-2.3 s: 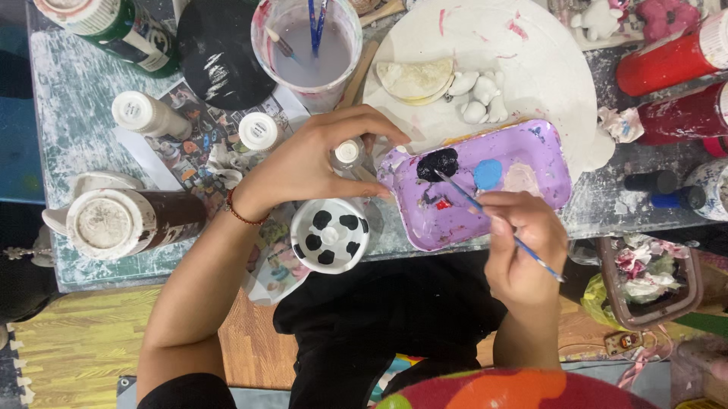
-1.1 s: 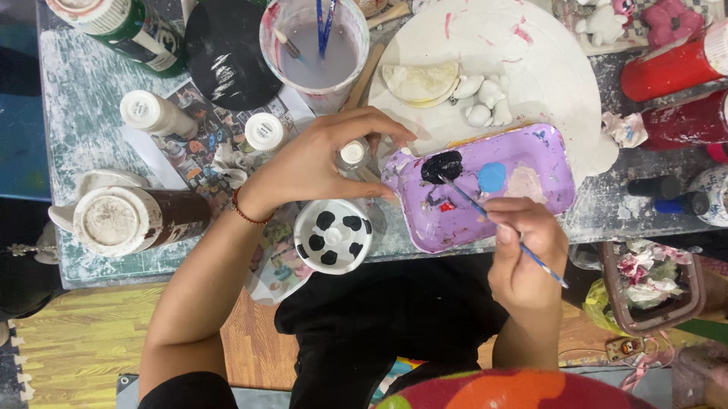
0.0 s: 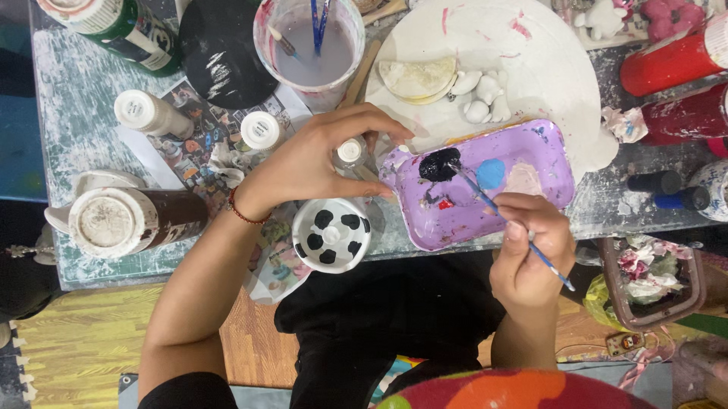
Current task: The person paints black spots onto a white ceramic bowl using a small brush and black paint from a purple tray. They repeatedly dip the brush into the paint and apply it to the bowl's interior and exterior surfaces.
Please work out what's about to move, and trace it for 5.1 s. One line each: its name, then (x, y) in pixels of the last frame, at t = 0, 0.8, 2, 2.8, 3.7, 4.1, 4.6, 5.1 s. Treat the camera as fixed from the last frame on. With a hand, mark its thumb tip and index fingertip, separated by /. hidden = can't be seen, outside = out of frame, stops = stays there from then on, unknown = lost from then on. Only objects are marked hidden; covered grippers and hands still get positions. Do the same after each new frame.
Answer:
white ceramic bowl with black spots: (331, 235) (331, 235) (331, 235) (331, 235) (331, 235) (331, 235) (332, 253) (376, 233)
small blue paintbrush: (513, 226) (515, 231) (496, 226) (504, 225) (531, 269) (503, 312) (470, 307) (524, 294)
left hand: (389, 201)/(407, 140) (388, 198)/(406, 138) (360, 165)/(403, 134) (357, 166)/(402, 133) (348, 191)/(322, 117) (319, 342)/(245, 253) (321, 324)/(245, 273) (356, 369)/outside
right hand: (513, 216)/(519, 212) (518, 217)/(520, 216) (493, 209)/(502, 214) (500, 211)/(504, 213) (592, 301)/(573, 264) (523, 326)/(519, 309) (480, 313)/(484, 297) (549, 316)/(539, 304)

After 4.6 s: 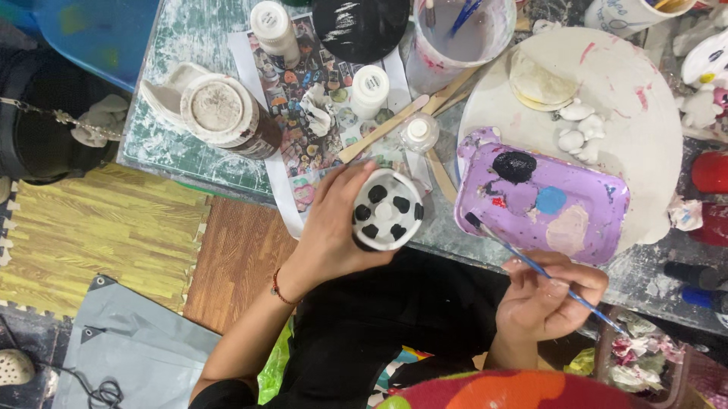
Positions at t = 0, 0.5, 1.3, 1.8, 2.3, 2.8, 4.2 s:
white ceramic bowl with black spots: (386, 210) (465, 191) (440, 132) (426, 112) (478, 142) (479, 154) (479, 151)
small blue paintbrush: (546, 275) (633, 259) (634, 186) (648, 242) (585, 261) (579, 271) (573, 271)
left hand: (393, 249)/(371, 165) (476, 265)/(431, 216) (534, 238)/(404, 58) (364, 157)/outside (447, 203)/(527, 129) (451, 212)/(539, 146) (447, 202)/(543, 133)
right hand: (561, 279)/(560, 272) (656, 281)/(643, 273) (657, 213)/(634, 206) (682, 256)/(653, 248) (582, 246)/(558, 241) (560, 229)/(538, 234) (563, 251)/(556, 252)

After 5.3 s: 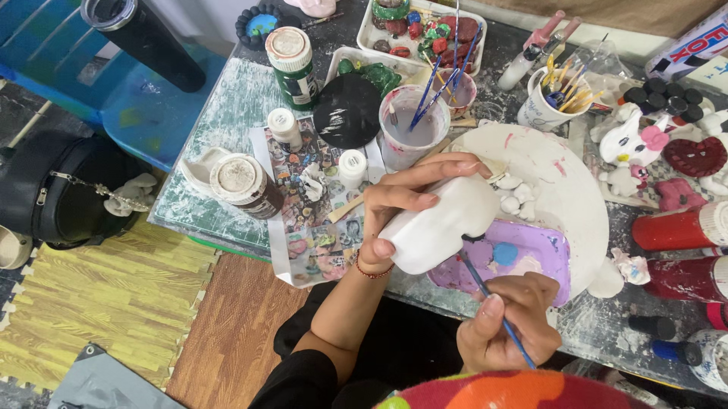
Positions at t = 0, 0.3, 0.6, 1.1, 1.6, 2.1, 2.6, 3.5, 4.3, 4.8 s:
small blue paintbrush: (498, 309) (499, 309) (499, 309) (499, 310) (501, 310) (502, 311) (505, 311) (507, 313) (509, 312) (515, 311)
right hand: (492, 289)/(480, 308) (484, 283)/(478, 305) (482, 288)/(485, 299) (474, 276)/(500, 285) (479, 277)/(506, 287) (475, 274)/(502, 280) (477, 272)/(505, 280) (475, 273)/(504, 281) (485, 279)/(517, 287) (494, 280)/(500, 291)

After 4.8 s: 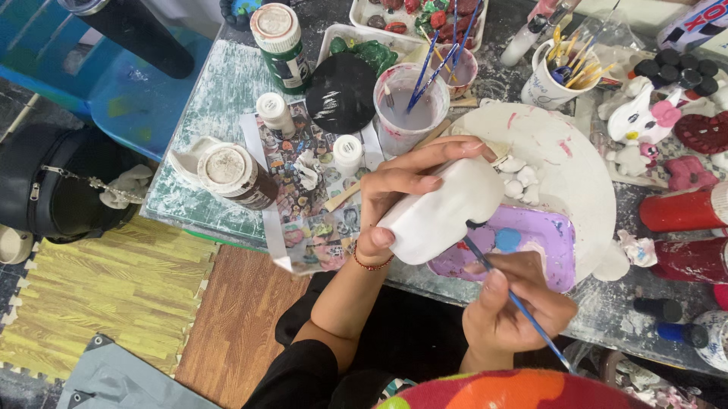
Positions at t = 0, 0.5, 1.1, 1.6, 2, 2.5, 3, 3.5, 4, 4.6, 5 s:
white ceramic bowl with black spots: (440, 210) (442, 209) (441, 209) (432, 170) (434, 165) (434, 162) (434, 162) (435, 160) (439, 180) (441, 181) (446, 191)
small blue paintbrush: (515, 301) (518, 302) (518, 303) (495, 292) (498, 291) (497, 294) (490, 292) (497, 294) (494, 292) (496, 293) (511, 297)
left hand: (380, 238)/(439, 187) (382, 238)/(439, 188) (382, 236)/(438, 185) (356, 158)/(423, 122) (359, 149)/(425, 117) (361, 143)/(432, 106) (362, 140)/(433, 107) (366, 138)/(435, 103) (373, 184)/(431, 146) (377, 187)/(433, 148) (387, 203)/(436, 163)
right hand: (494, 270)/(500, 280) (490, 265)/(510, 273) (490, 269)/(519, 277) (488, 289)/(519, 290) (491, 284)/(523, 288) (494, 294)/(526, 298) (483, 286)/(514, 289) (495, 295)/(525, 298) (487, 288)/(519, 293) (489, 286)/(522, 292) (501, 286)/(531, 287)

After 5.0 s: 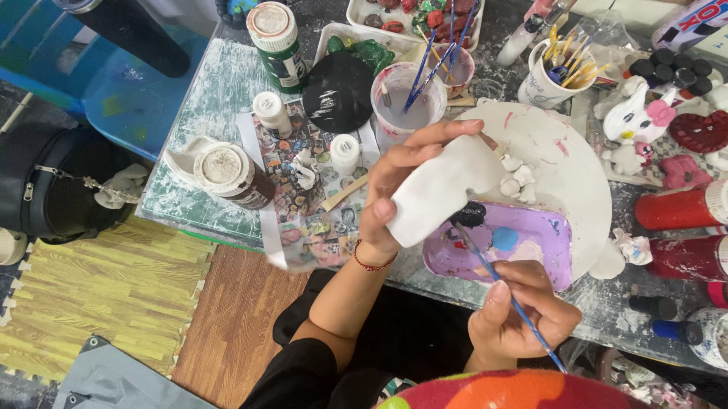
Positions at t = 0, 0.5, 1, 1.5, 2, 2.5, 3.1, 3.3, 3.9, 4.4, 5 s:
white ceramic bowl with black spots: (444, 190) (451, 202) (451, 202) (449, 201) (451, 206) (451, 206) (457, 208) (452, 189) (430, 139) (448, 146) (460, 164)
small blue paintbrush: (508, 295) (514, 299) (514, 300) (512, 301) (514, 304) (519, 303) (523, 304) (547, 304) (537, 269) (519, 255) (524, 254)
left hand: (385, 202)/(434, 162) (395, 223)/(442, 178) (397, 224)/(446, 178) (391, 220)/(442, 179) (399, 227)/(449, 179) (400, 229)/(449, 181) (408, 232)/(457, 184) (390, 196)/(449, 152) (374, 120)/(419, 82) (401, 123)/(447, 85) (419, 144)/(473, 103)
right hand: (498, 284)/(528, 285) (502, 277)/(530, 286) (498, 276)/(527, 282) (500, 281)/(531, 291) (504, 284)/(534, 289) (499, 276)/(529, 284) (512, 282)/(540, 287) (565, 314)/(575, 315) (520, 250)/(530, 257) (499, 236)/(508, 246) (514, 238)/(520, 247)

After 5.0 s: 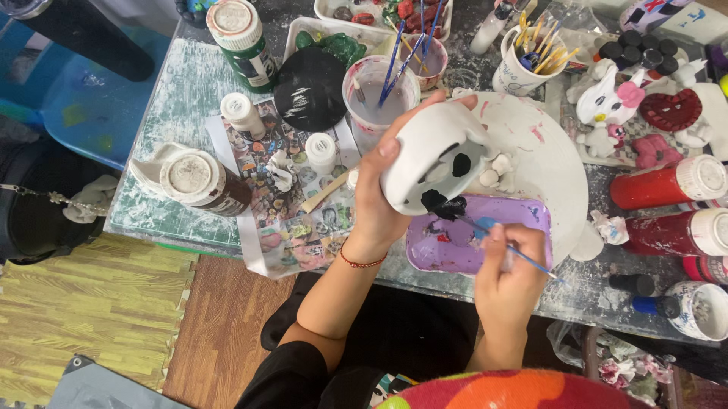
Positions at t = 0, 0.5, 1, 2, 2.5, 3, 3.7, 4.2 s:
white ceramic bowl with black spots: (435, 158) (440, 165) (440, 168) (450, 152) (451, 153) (450, 152) (451, 151) (453, 157)
small blue paintbrush: (504, 243) (515, 249) (529, 301) (490, 288) (490, 289) (493, 288) (506, 286) (505, 287)
left hand: (390, 140)/(444, 95) (401, 154)/(451, 111) (378, 147)/(440, 110) (393, 121)/(448, 93) (393, 123)/(450, 96) (396, 119)/(451, 93) (395, 119)/(449, 96) (396, 121)/(451, 91)
right hand: (494, 228)/(500, 237) (500, 231)/(505, 241) (543, 316)/(549, 296) (483, 286)/(509, 288) (480, 284)/(509, 282) (487, 281)/(511, 283) (507, 280)/(530, 286) (501, 277)/(526, 283)

